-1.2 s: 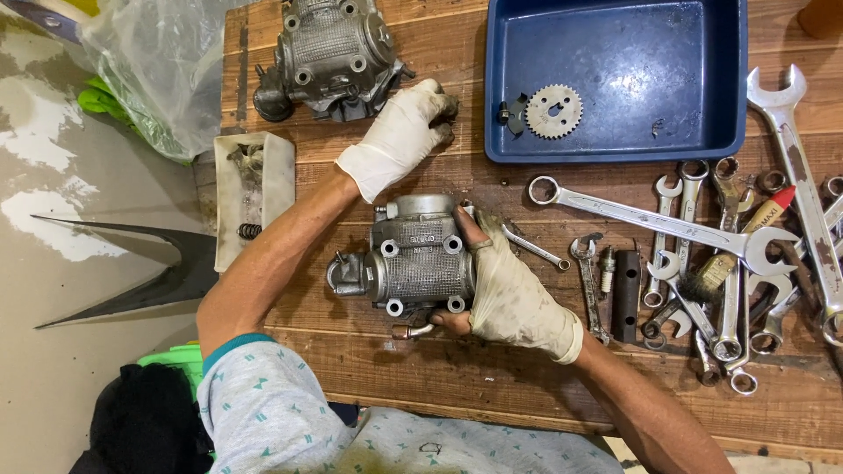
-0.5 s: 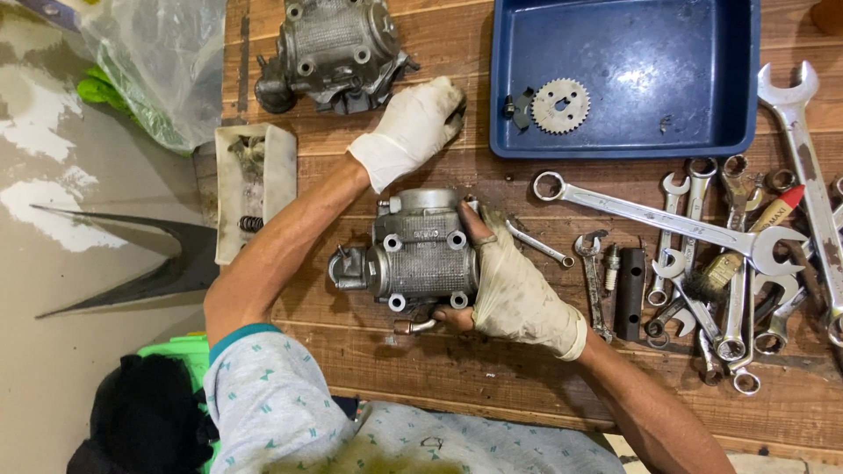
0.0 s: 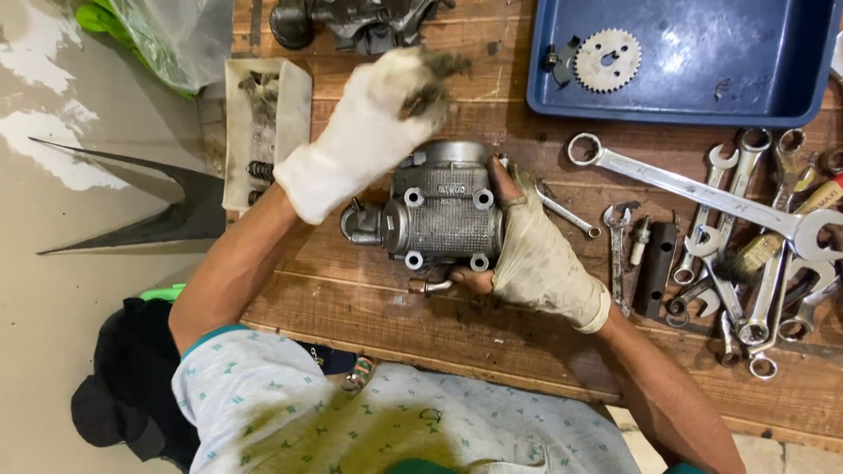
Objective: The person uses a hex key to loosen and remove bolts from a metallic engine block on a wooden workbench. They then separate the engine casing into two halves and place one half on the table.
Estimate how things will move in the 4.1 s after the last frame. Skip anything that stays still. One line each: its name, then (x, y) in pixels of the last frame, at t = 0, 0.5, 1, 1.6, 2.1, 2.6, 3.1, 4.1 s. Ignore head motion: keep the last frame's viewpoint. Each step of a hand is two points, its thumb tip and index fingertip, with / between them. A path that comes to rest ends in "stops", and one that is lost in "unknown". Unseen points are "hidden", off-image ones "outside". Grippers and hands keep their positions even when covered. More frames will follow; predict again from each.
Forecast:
metal engine block with curved pipe: (441, 215) (443, 210) (441, 215) (438, 192) (432, 165) (431, 162) (427, 168) (435, 155)
toothed metal sprocket: (607, 61) (607, 61) (607, 61) (607, 61) (607, 61) (597, 55) (600, 43) hidden
left hand: (443, 103)/(440, 103) (432, 321)/(445, 215) (453, 285)/(440, 223) (440, 271)/(435, 196) (445, 245)/(422, 169) (449, 227)/(415, 162) (447, 237)/(410, 166) (437, 224)/(438, 195)
right hand: (457, 277)/(496, 155) (528, 234)/(542, 158) (486, 263)/(500, 187) (481, 236)/(493, 175) (524, 137)/(521, 104) (586, 96)/(608, 67) (594, 37)/(624, 21) (257, 102)/(276, 119)

